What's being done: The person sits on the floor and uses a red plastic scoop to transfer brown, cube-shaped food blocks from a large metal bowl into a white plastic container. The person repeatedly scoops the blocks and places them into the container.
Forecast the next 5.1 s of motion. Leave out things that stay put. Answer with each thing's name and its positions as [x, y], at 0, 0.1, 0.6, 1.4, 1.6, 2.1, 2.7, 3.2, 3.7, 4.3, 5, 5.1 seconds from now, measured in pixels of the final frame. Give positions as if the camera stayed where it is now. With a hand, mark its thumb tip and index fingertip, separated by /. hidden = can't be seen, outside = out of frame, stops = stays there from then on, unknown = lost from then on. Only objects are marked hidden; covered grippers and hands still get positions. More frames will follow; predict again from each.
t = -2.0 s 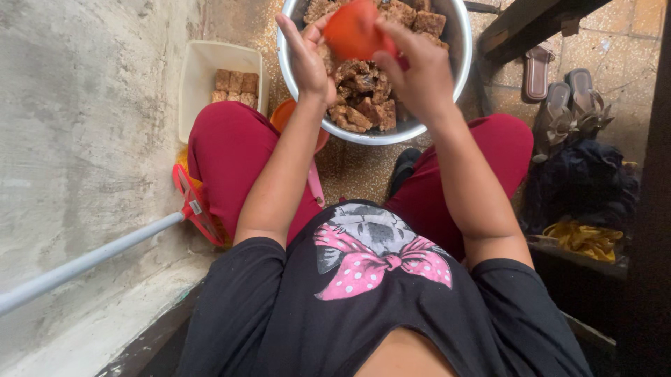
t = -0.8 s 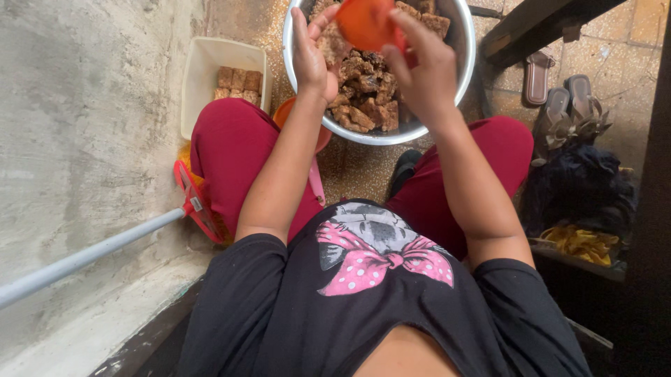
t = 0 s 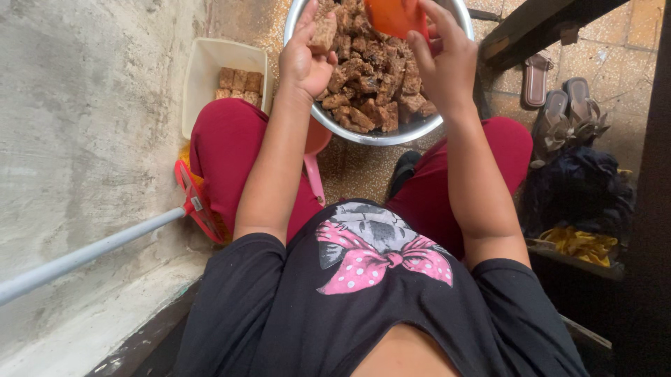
red plastic scoop: [396, 14] [392, 15] [353, 34] [367, 24] [358, 26] [360, 18] [355, 22] [354, 22] [352, 38] [354, 42] [352, 43] [359, 40]
brown food block: [323, 32] [320, 33] [322, 51] [318, 32] [320, 39] [321, 44] [317, 49] [315, 49] [310, 42] [310, 36] stops
left hand: [311, 23]/outside [309, 22]/outside [315, 16]/[329, 2] [304, 17]/outside [308, 17]/outside [293, 13]/outside [262, 26]/[311, 4] [258, 23]/[295, 0] [258, 26]/[306, 0] [263, 28]/outside stops
right hand: [409, 33]/[420, 3] [406, 37]/[418, 7] [373, 57]/[379, 25] [375, 47]/[382, 15] [375, 52]/[381, 20] [375, 43]/[382, 7] [366, 48]/[373, 14] [370, 43]/[374, 9] [369, 59]/[372, 21] [369, 65]/[373, 26] stops

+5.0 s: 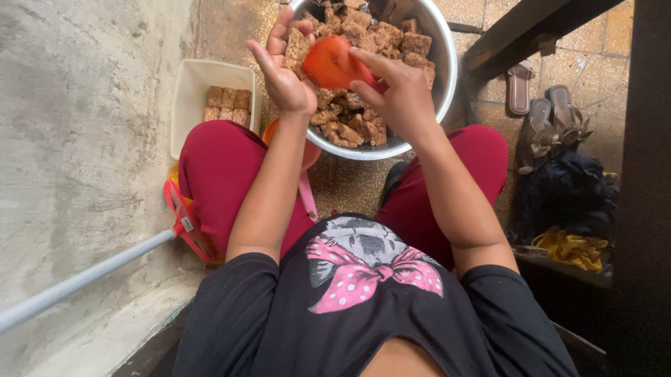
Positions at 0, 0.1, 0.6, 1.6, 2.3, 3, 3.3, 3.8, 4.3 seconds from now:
red plastic scoop: [338, 64] [344, 61] [347, 61] [347, 46] [340, 56] [348, 47] [346, 50] [344, 53] [355, 50]
brown food block: [297, 51] [296, 54] [300, 55] [306, 61] [301, 61] [309, 61] [308, 57] [306, 54] [305, 51]
left hand: [247, 48]/[289, 13] [246, 49]/[289, 14] [247, 50]/[294, 18] [256, 49]/[304, 26] [261, 56]/[297, 31] [307, 46]/[308, 30] [304, 45]/[305, 28] [300, 40]/[297, 22] [297, 40]/[297, 19]
right hand: [356, 85]/[356, 48] [356, 85]/[358, 45] [360, 82]/[362, 45] [363, 67]/[368, 31] [359, 75]/[360, 41] [365, 69]/[369, 35] [363, 73]/[366, 39] [363, 74]/[366, 39] [367, 71]/[370, 35]

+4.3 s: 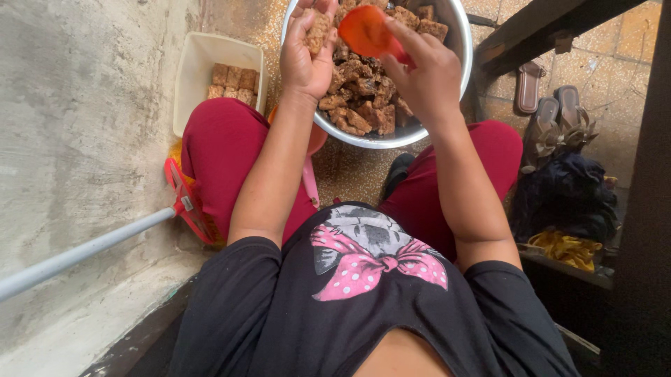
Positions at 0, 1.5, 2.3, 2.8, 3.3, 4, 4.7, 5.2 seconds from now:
red plastic scoop: [371, 32] [391, 30] [387, 43] [378, 50] [380, 28] [385, 21] [378, 24] [399, 10]
brown food block: [317, 31] [335, 59] [330, 54] [330, 50] [307, 38] [288, 23] [329, 49] [286, 94]
left hand: [310, 18]/outside [330, 55]/[332, 37] [323, 56]/[329, 37] [324, 55]/[329, 39] [303, 25]/[310, 12] [268, 7]/[305, 2] [310, 35]/[337, 29] [192, 66]/[203, 72]
right hand: [381, 55]/[389, 17] [412, 56]/[418, 18] [409, 64]/[409, 30] [408, 66]/[407, 34] [403, 56]/[412, 18] [401, 41]/[414, 2] [394, 40]/[397, 6] [423, 33]/outside

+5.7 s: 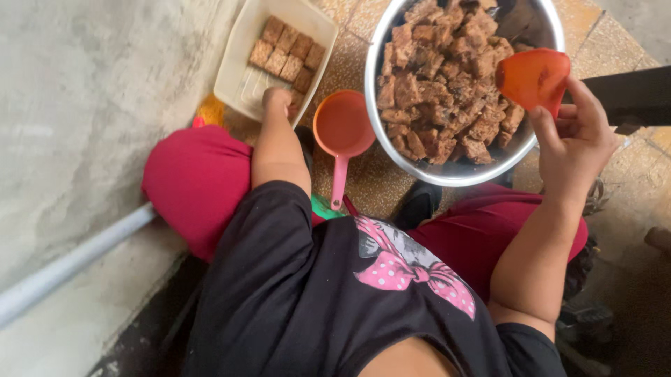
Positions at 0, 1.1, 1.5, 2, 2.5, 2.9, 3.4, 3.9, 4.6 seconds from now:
red plastic scoop: [536, 80] [604, 105] [594, 94] [600, 92] [603, 92] [518, 75] [491, 69] [495, 70] [484, 94]
brown food block: hidden hidden hidden hidden hidden [437, 73] [416, 68] [417, 62] [407, 50]
left hand: [275, 85]/[270, 91] [477, 104]/[490, 96] [478, 115]/[472, 109] [472, 117]/[478, 109] [471, 126]/[489, 102] [428, 38]/[458, 31] [377, 16]/[440, 34] [366, 11]/[440, 24] [367, 9]/[422, 6]
right hand: [537, 113]/[565, 84] [611, 116]/[642, 102] [601, 105]/[629, 91] [605, 105]/[642, 86] [605, 105]/[645, 86] [524, 104]/[552, 74] [493, 100]/[517, 68] [494, 98]/[514, 72] [485, 114]/[504, 83]

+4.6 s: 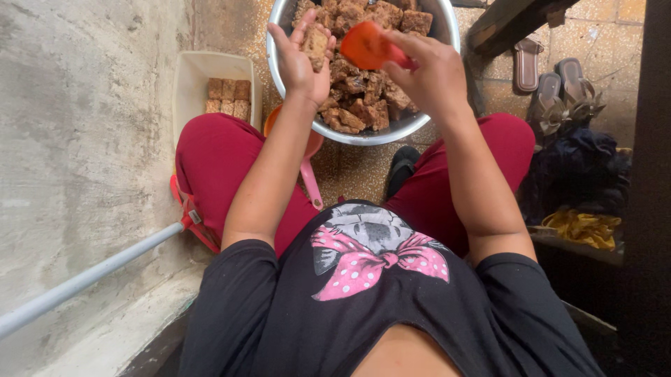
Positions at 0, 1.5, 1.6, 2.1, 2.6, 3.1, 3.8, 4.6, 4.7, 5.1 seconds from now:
red plastic scoop: [372, 47] [365, 23] [351, 44] [373, 15] [352, 46] [367, 31] [356, 41] [381, 12] stops
brown food block: [317, 46] [314, 53] [309, 53] [324, 49] hidden hidden hidden [348, 84] [346, 79] [338, 68]
left hand: [267, 28]/[313, 8] [264, 33]/[314, 22] [266, 34]/[305, 30] [273, 24]/[326, 4] [314, 49]/outside [315, 53]/outside [325, 51]/outside [309, 13]/[378, 45] [302, 13]/[374, 36] [283, 14]/[354, 16]
right hand: [383, 63]/[382, 32] [376, 50]/[381, 17] [372, 55]/[375, 22] [386, 40]/[391, 8] [376, 57]/[375, 28] [382, 51]/[385, 17] [378, 57]/[378, 23] [401, 27]/outside [400, 29]/[404, 2] [398, 32]/[398, 7]

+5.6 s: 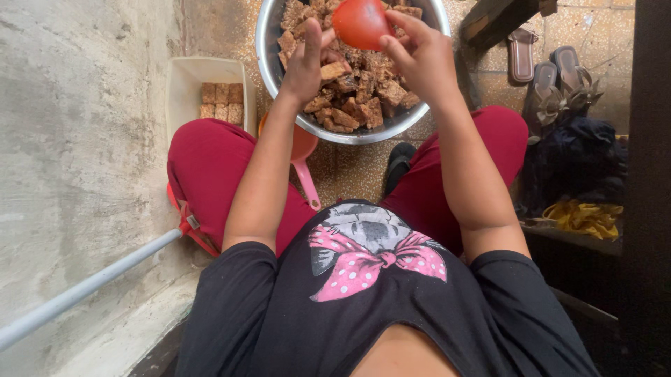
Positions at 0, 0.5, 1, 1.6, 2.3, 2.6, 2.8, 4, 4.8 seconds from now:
red plastic scoop: [362, 23] [353, 35] [356, 17] [360, 18] [332, 42] [326, 47] [343, 26] [322, 38] [338, 27]
brown food block: [333, 70] [317, 63] [316, 51] [299, 42] [304, 67] [302, 68] [307, 55] [297, 61] [301, 55]
left hand: [302, 31]/[340, 25] [264, 29]/[325, 27] [304, 28]/[316, 19] [285, 30]/[289, 5] [292, 43]/[307, 20] [259, 38]/[294, 29] [255, 35]/[304, 23] [248, 41]/[287, 31] [250, 41]/[273, 37]
right hand: [387, 34]/[393, 5] [373, 53]/[378, 19] [371, 39]/[378, 4] [379, 39]/[389, 7] [352, 60]/[356, 25] [351, 60]/[352, 28] [356, 49]/[361, 17] [346, 58]/[350, 23] [348, 52]/[353, 19]

